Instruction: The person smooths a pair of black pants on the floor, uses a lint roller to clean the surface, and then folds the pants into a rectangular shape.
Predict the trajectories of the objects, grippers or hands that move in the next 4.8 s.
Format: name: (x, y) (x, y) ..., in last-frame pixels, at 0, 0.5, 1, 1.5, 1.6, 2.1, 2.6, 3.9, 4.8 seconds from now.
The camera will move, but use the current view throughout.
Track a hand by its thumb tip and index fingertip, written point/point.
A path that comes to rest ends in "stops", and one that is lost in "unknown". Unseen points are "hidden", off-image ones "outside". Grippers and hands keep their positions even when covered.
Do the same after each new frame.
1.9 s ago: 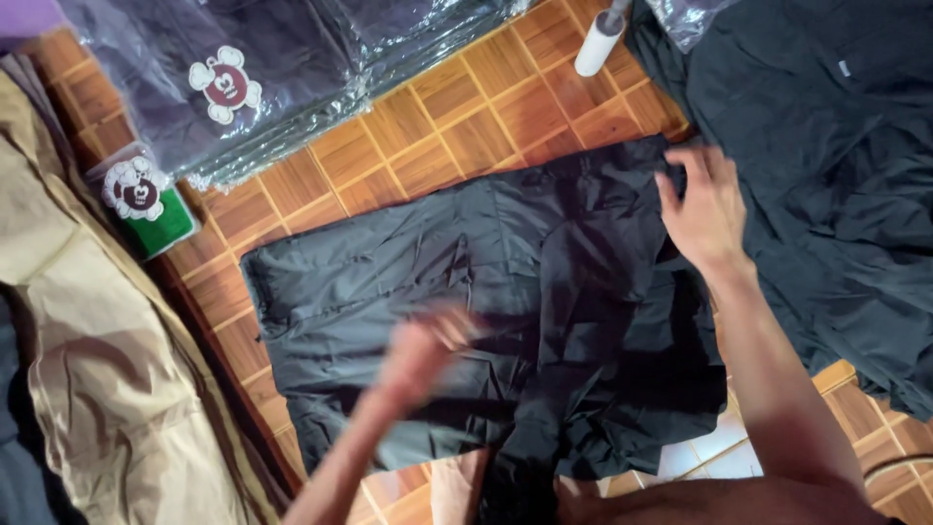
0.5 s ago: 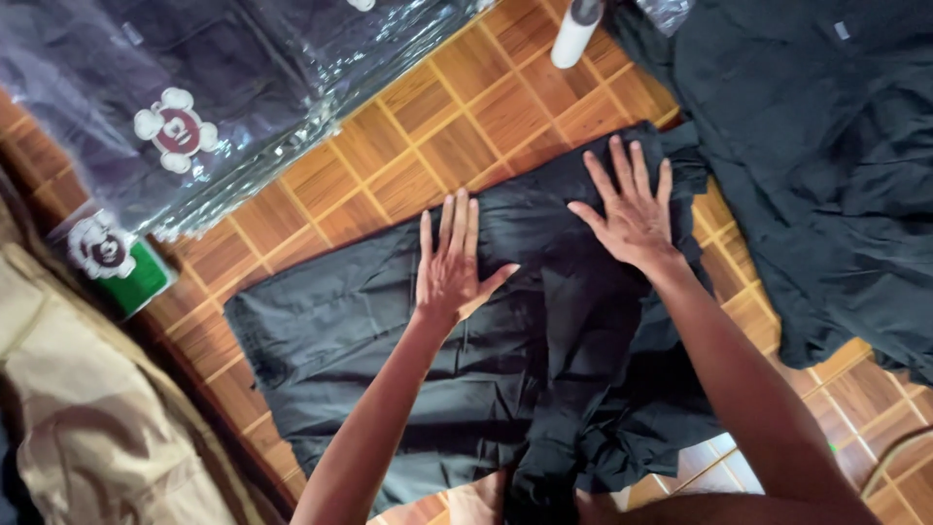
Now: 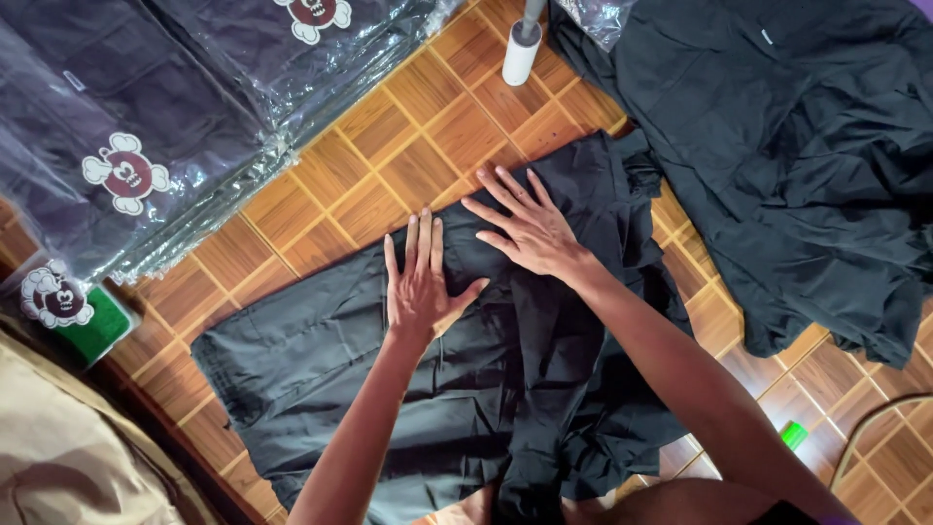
black pants: (455, 347) (464, 338) (470, 340) (462, 353) (468, 347) (496, 326) (492, 333) (458, 336) (476, 333)
white lint roller with gray handle: (525, 44) (525, 44) (525, 44) (525, 44) (525, 44) (510, 41) (564, 139) (651, 174) (618, 186)
left hand: (486, 283)/(439, 218) (478, 281)/(431, 218) (274, 336)/(235, 305) (258, 347)/(223, 328) (262, 346)/(231, 329) (217, 393)/(235, 397) (257, 381)/(249, 395) (241, 382)/(238, 390) (245, 375)/(202, 375)
right hand: (479, 235)/(462, 198) (550, 198)/(561, 150) (555, 198)/(564, 150) (571, 150)/(581, 124) (575, 93)/(592, 63) (541, 20)/(546, 9) (615, 191)/(596, 176) (643, 231)/(653, 228) (622, 236)/(634, 227)

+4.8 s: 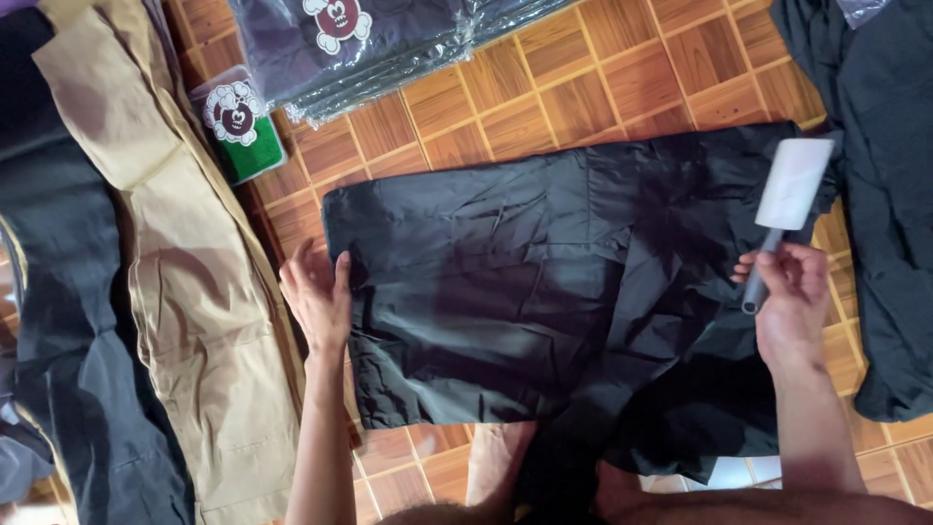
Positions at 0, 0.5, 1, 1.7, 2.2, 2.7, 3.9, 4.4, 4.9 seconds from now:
black pants: (569, 299) (548, 295) (539, 296) (540, 295) (552, 293) stops
white lint roller with gray handle: (787, 201) (688, 211) (760, 166) (643, 189) (589, 193) (561, 186) (412, 254) (407, 196) (374, 171)
left hand: (351, 256)/(314, 242) (377, 241)/(343, 209) (377, 237)/(342, 207) (375, 237)/(340, 205) (374, 236)/(343, 206) (371, 237)/(339, 207) (337, 248)/(309, 233) (334, 261)/(317, 252) (331, 263)/(315, 262)
right hand: (764, 257)/(782, 251) (702, 260)/(709, 246) (771, 222)/(774, 211) (670, 236)/(675, 224) (623, 232)/(626, 221) (594, 220)/(597, 210) (453, 267)/(453, 257) (447, 220)/(448, 208) (402, 208)/(405, 199)

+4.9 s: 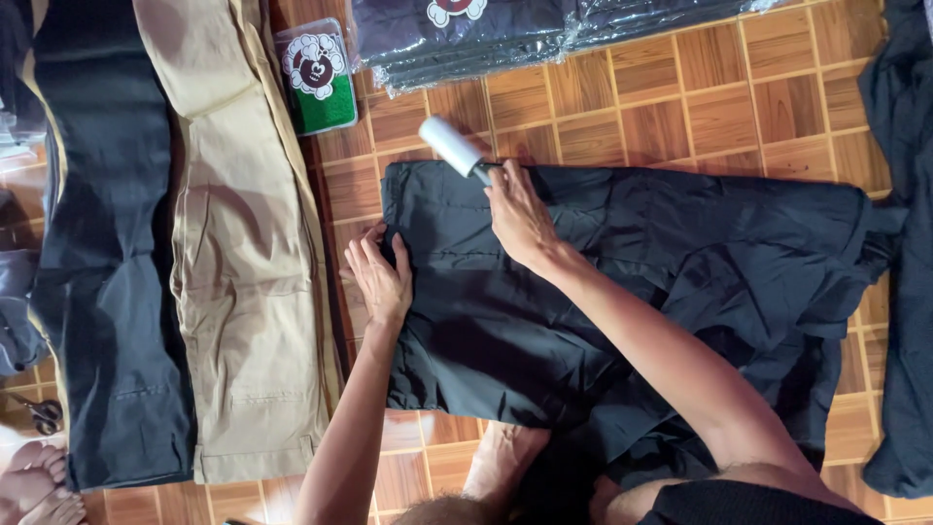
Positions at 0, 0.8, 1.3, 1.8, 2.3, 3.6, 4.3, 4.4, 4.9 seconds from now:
black pants: (620, 314) (608, 327) (597, 332) (610, 337) (615, 328) (620, 318) (643, 307) (642, 303) (659, 302)
white lint roller with gray handle: (461, 153) (767, 100) (910, 94) (891, 95) stops
left hand: (396, 236)/(381, 232) (406, 180)/(374, 196) (400, 187)/(376, 195) (375, 199)/(367, 196) (445, 261)/(436, 225) (637, 428)/(618, 347) (595, 378)/(579, 356) (597, 375)/(568, 352) (598, 413)/(584, 294)
right hand: (484, 195)/(489, 186) (799, 115)/(831, 106) outside outside (682, 399)/(705, 356) (691, 409)/(724, 363) (736, 379)/(738, 345) (707, 387)/(743, 322) (793, 343)/(782, 315)

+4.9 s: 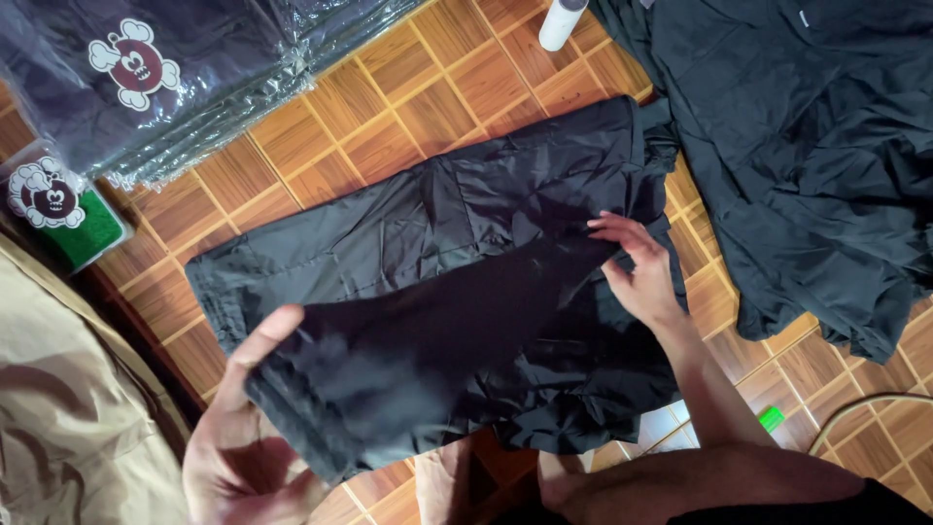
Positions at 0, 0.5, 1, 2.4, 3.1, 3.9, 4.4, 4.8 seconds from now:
black pants: (449, 289) (454, 297) (459, 301) (454, 303) (465, 296) (459, 303) stops
white lint roller with gray handle: (564, 17) (564, 17) (564, 17) (564, 17) (564, 17) (564, 17) (568, 26) (499, 133)
left hand: (345, 460)/(308, 344) (214, 312)/(191, 317) (254, 285)/(249, 297) (251, 298)/(238, 311) (240, 295)/(233, 309) (310, 329)/(262, 276) stops
right hand: (611, 255)/(590, 237) (587, 188)/(587, 186) (560, 164)/(583, 163) (535, 217)/(559, 174) (602, 141)/(604, 146) (510, 264)/(520, 185) outside (540, 204)/(515, 199)

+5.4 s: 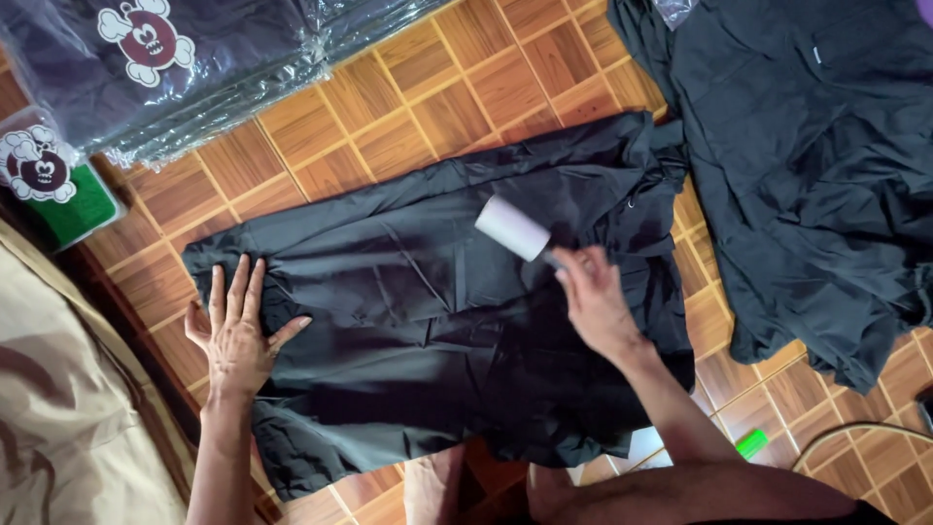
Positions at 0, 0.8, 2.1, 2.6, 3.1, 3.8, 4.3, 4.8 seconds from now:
black pants: (452, 306) (449, 308) (454, 306) (454, 307) (456, 311) (471, 287) stops
white lint roller with gray handle: (523, 235) (641, 178) (650, 95) (626, 146) (629, 103) (498, 252) (596, 167) (391, 244)
left hand: (307, 322)/(262, 265) (291, 310)/(246, 265) (235, 286)/(214, 282) (244, 288)/(218, 278) (259, 281)/(221, 253) (262, 289)/(250, 260) (262, 289)/(245, 257) (257, 290)/(238, 257)
right hand: (561, 275)/(555, 255) (637, 208)/(656, 173) (621, 155)/(646, 154) (605, 190)/(623, 189) (621, 139)/(636, 145) (526, 284)/(534, 282) (594, 216)/(606, 208) (436, 267)/(432, 258)

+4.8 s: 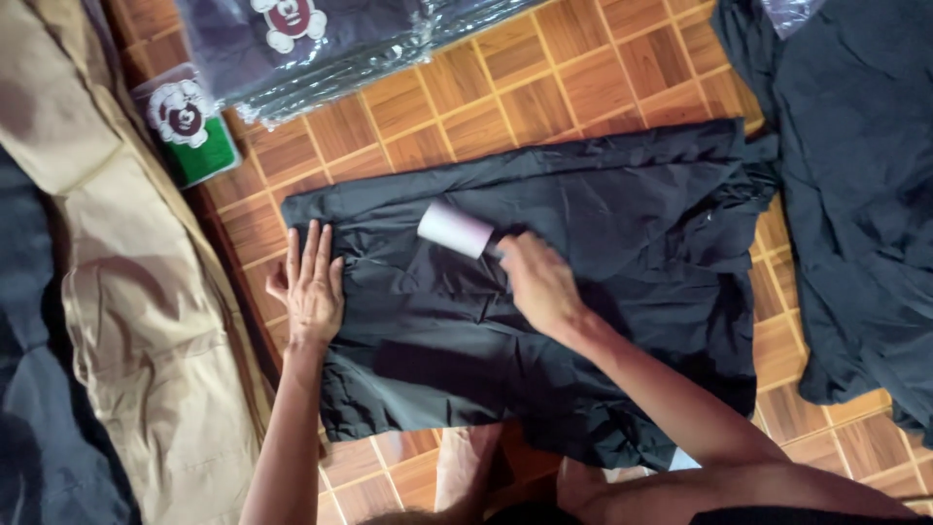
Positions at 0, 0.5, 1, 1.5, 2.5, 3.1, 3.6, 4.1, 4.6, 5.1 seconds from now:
white lint roller with gray handle: (466, 235) (430, 241) (392, 251) (411, 205) (575, 199) (584, 227) (555, 228) (551, 246) (637, 108) (710, 61)
left hand: (338, 261)/(326, 228) (336, 261)/(323, 229) (331, 265)/(322, 231) (333, 268)/(325, 234) (338, 268)/(315, 237) (408, 263)/(388, 252) (520, 314)/(501, 291) (500, 302)/(488, 285) (460, 298)/(450, 276) (456, 275)/(450, 276)
right hand: (507, 263)/(504, 254) (468, 270)/(464, 258) (431, 273)/(426, 258) (438, 252)/(435, 235) (596, 246)/(598, 228) (567, 277)/(574, 263) (519, 281)/(528, 288) (512, 294)/(512, 281) (674, 116)/(683, 110) (736, 25)/outside

